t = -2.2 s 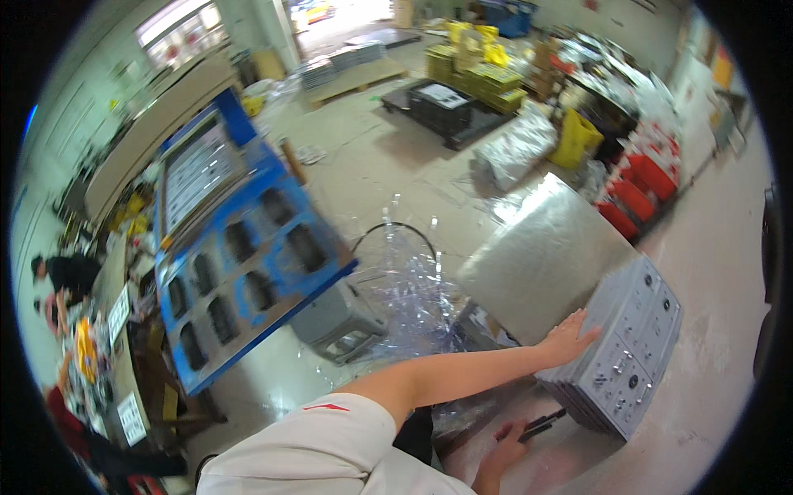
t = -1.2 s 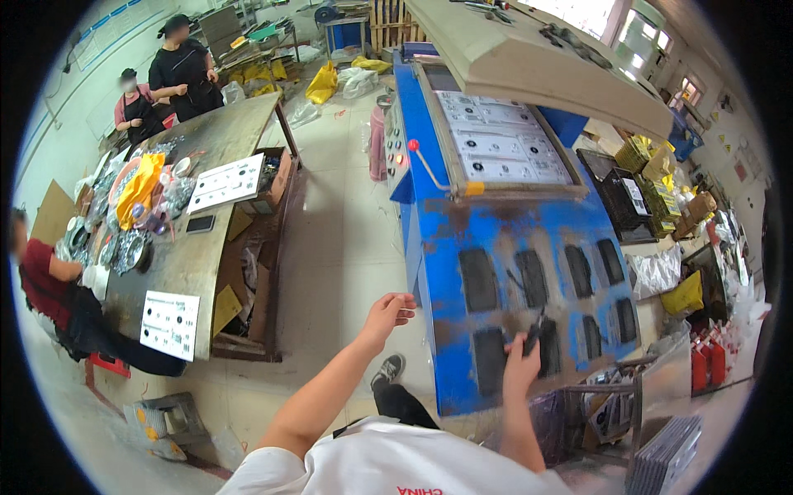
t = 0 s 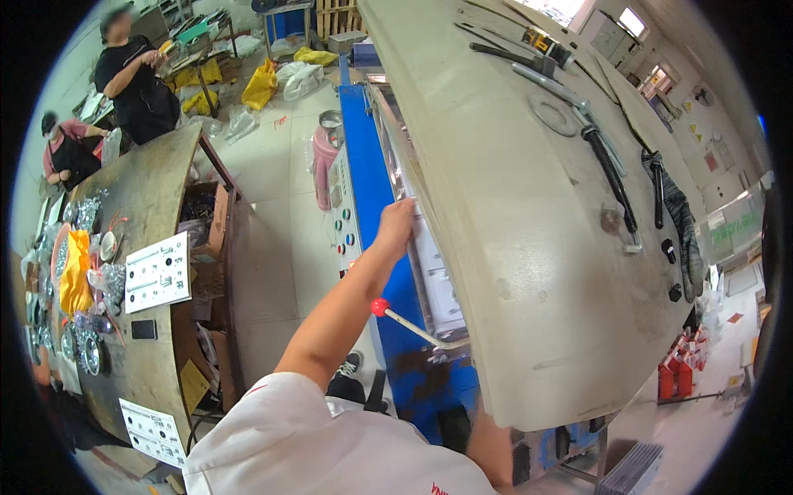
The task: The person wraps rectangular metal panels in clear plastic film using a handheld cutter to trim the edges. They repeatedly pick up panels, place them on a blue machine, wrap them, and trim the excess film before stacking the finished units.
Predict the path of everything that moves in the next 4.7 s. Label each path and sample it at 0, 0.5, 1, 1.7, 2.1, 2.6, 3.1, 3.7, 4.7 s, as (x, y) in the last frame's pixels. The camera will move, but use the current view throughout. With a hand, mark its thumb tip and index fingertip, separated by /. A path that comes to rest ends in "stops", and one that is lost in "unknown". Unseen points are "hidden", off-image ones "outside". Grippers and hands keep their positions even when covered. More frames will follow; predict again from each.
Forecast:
black utility knife: (532, 403) (543, 425) outside (594, 336) (612, 345) (523, 322) (478, 361) (592, 322) (594, 418)
white hardware panel: (440, 291) (516, 359) (532, 440) (519, 453) (513, 453) (522, 454) stops
white hardware panel: (416, 223) (476, 295) (532, 369) (514, 368) (510, 368) (520, 385) stops
hinged film frame with red-knob lever: (428, 204) (428, 204) (428, 204) (428, 204) (428, 204) (494, 310) hidden hidden (541, 173)
left hand: (415, 202)/(425, 211) (431, 301)/(439, 300) (476, 439)/(461, 446) (440, 358)/(436, 366) (416, 354)/(407, 355) (389, 297)/(378, 298) (381, 289)/(376, 289) (393, 298)/(383, 302) (382, 257)/(375, 255)
right hand: (529, 337)/(535, 332) (519, 411)/(526, 416) (535, 492)/outside (582, 336)/(582, 343) (599, 337)/(596, 342) (513, 322)/(520, 311) (484, 358)/(484, 346) (590, 326)/(594, 318) (535, 380)/(532, 373)

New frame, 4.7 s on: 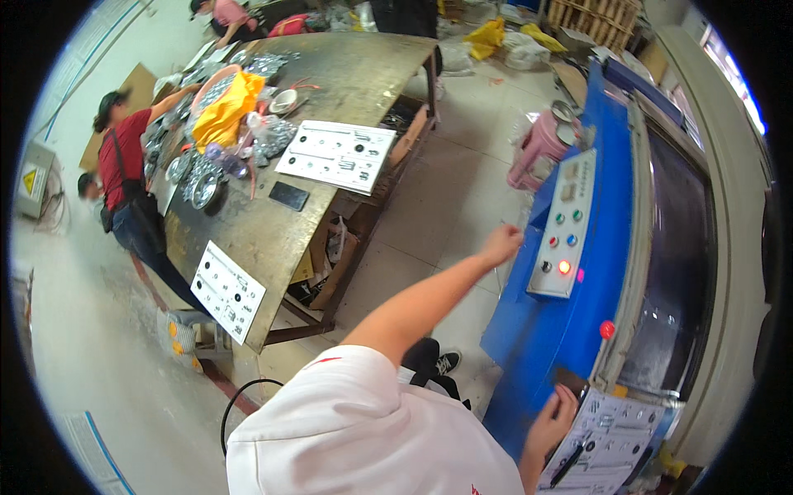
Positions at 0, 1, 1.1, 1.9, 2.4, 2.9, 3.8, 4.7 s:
white hardware panel: (336, 155) (351, 165) (375, 167) (564, 205) (570, 230) (560, 264) (539, 285) (530, 285)
white hardware panel: hidden hidden hidden hidden hidden (578, 220) (563, 211) (563, 214)
left hand: (517, 233)/(511, 229) (299, 168)/(299, 173) (317, 167)/(318, 171) (507, 173)/(506, 174) (525, 189)/(520, 191) (508, 225)/(504, 236) (513, 220)/(505, 226) (539, 169)/(549, 161)
right hand: (556, 400)/(558, 393) (421, 189)/(415, 194) (449, 197)/(442, 201) (632, 261)/(627, 265) (644, 284)/(637, 286) (641, 330)/(637, 330) (570, 351)/(570, 353) (475, 316)/(482, 331)

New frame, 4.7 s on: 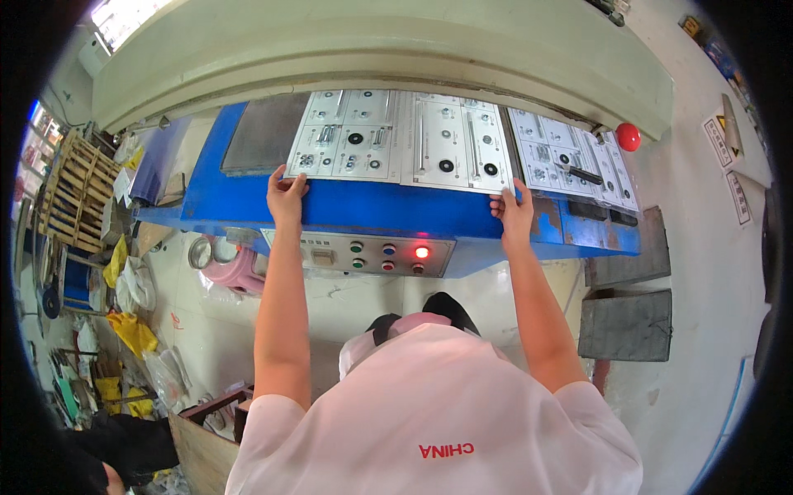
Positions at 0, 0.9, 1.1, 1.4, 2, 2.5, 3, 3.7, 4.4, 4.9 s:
black utility knife: (582, 174) (582, 174) (582, 174) (582, 174) (582, 174) (582, 174) (582, 174) (596, 235) (589, 98) (565, 167)
white hardware panel: (607, 171) (607, 171) (607, 171) (607, 171) (573, 163) (565, 172) (556, 136) (566, 129) (560, 127) (560, 127)
white hardware panel: (551, 153) (551, 153) (551, 153) (551, 153) (533, 150) (542, 150) (590, 202) (589, 200) (580, 198) (580, 198)
white hardware panel: (458, 142) (460, 179) (412, 117) stops
white hardware panel: (349, 136) (344, 174) (324, 116) stops
left hand: (302, 175)/(286, 166) (400, 231)/(402, 208) (389, 291)/(385, 278) (370, 287)/(365, 284) (506, 206)/(500, 204) (491, 223)/(486, 223) (620, 249)/(619, 249) (620, 249)/(618, 241) (640, 235)/(631, 237) (603, 247)/(599, 249)
right hand: (506, 191)/(511, 181) (505, 198)/(511, 186) (510, 204)/(516, 192) (543, 252)/(544, 239) (649, 269)/(648, 260) (617, 177)/(612, 171) (589, 106)/(580, 99) (631, 226)/(623, 222) (611, 108)/(606, 102) (604, 159)/(597, 159)

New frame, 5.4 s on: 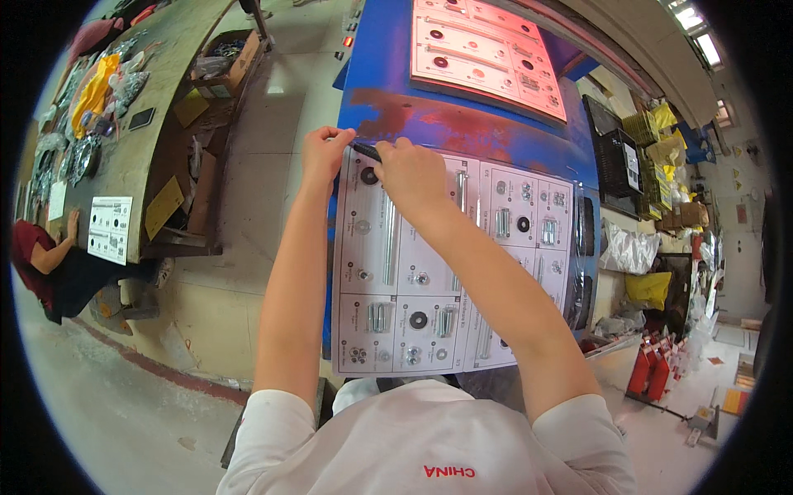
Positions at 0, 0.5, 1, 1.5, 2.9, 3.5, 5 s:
black utility knife: (368, 151) (519, 183) (581, 206) (574, 234) (498, 225) (548, 376) (553, 491)
white hardware panel: (518, 257) (518, 257) (518, 257) (518, 257) (518, 257) (540, 267) hidden
white hardware panel: (403, 260) (403, 260) (403, 260) (403, 260) (403, 260) (482, 250) (600, 470)
left hand: (351, 132)/(346, 141) (344, 110)/(344, 117) (556, 156)/(551, 143) (592, 183)/(589, 168) (473, 238)/(473, 206) (508, 135)/(497, 132) (625, 442)/(631, 429)
right hand: (385, 169)/(389, 154) (533, 203)/(536, 185) (585, 215)/(588, 200) (583, 246)/(585, 229) (504, 250)/(505, 221) (525, 375)/(521, 377) (560, 486)/(554, 483)

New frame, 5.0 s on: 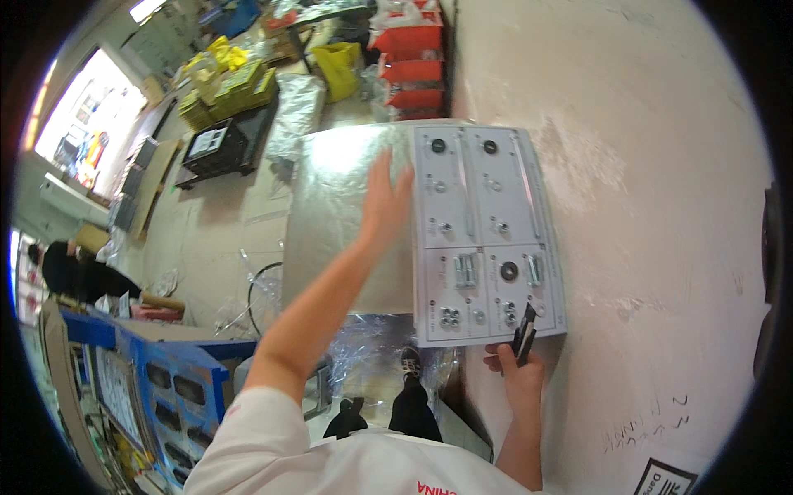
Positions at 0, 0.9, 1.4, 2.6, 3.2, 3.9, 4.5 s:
black utility knife: (524, 335) (266, 486) (209, 457) hidden (176, 460) (234, 482) (152, 356)
white hardware panel: (486, 235) (389, 301) stops
white hardware panel: (121, 396) (121, 396) (121, 396) (141, 424) (157, 442) (200, 449) (201, 465)
white hardware panel: (114, 391) (114, 391) (114, 391) (114, 405) (126, 415) (148, 432) (164, 433)
left hand: (423, 169)/(402, 153) outside outside (122, 416)/(125, 410) (156, 449)/(157, 443) (183, 472)/(193, 472) (166, 459)/(172, 462)
right hand: (501, 341)/(495, 348) (272, 492)/(279, 490) (208, 461)/(216, 458) (140, 412)/(143, 408) (177, 462)/(179, 463) (232, 483)/(238, 485) (154, 365)/(157, 355)

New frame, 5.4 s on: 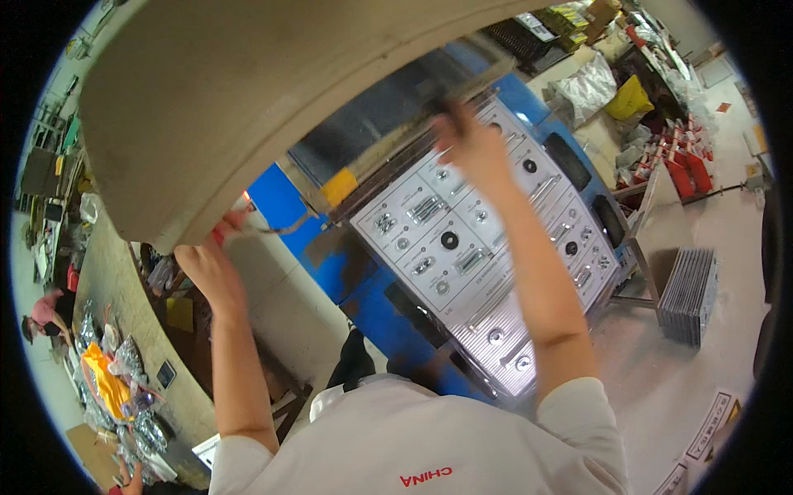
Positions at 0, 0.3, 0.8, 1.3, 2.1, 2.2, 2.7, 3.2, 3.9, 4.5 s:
black utility knife: (451, 116) (409, 149) (454, 155) (476, 179) (591, 325) (594, 318) (613, 228) (480, 412) (574, 329) (623, 263)
white hardware panel: (539, 291) (539, 291) (539, 291) (539, 291) (538, 289) (530, 289) (545, 259) (537, 258) (552, 267) (552, 267)
white hardware panel: (452, 210) (452, 210) (452, 210) (452, 210) (455, 195) (453, 200) (445, 325) (445, 358) (463, 354) (463, 354)
hinged film frame with red-knob lever: (378, 111) (400, 152) hidden hidden (376, 106) (376, 106) (376, 106) hidden hidden hidden
left hand: (197, 211)/(224, 215) (246, 190)/(246, 189) (247, 187)/(242, 188) (246, 183)/(261, 184) (304, 223)/(317, 233) (347, 219)/(354, 221) (403, 410)/(408, 406) (454, 417)/(463, 408) (539, 444)/(548, 436) (477, 419)/(460, 414)
right hand: (448, 122)/(456, 105) (405, 162)/(408, 143) (461, 159)/(458, 145) (465, 170)/(462, 160) (578, 322)/(583, 330) (577, 319)/(581, 322) (602, 241)/(603, 230) (490, 413)/(487, 403) (584, 334)/(583, 322) (635, 264)/(633, 254)

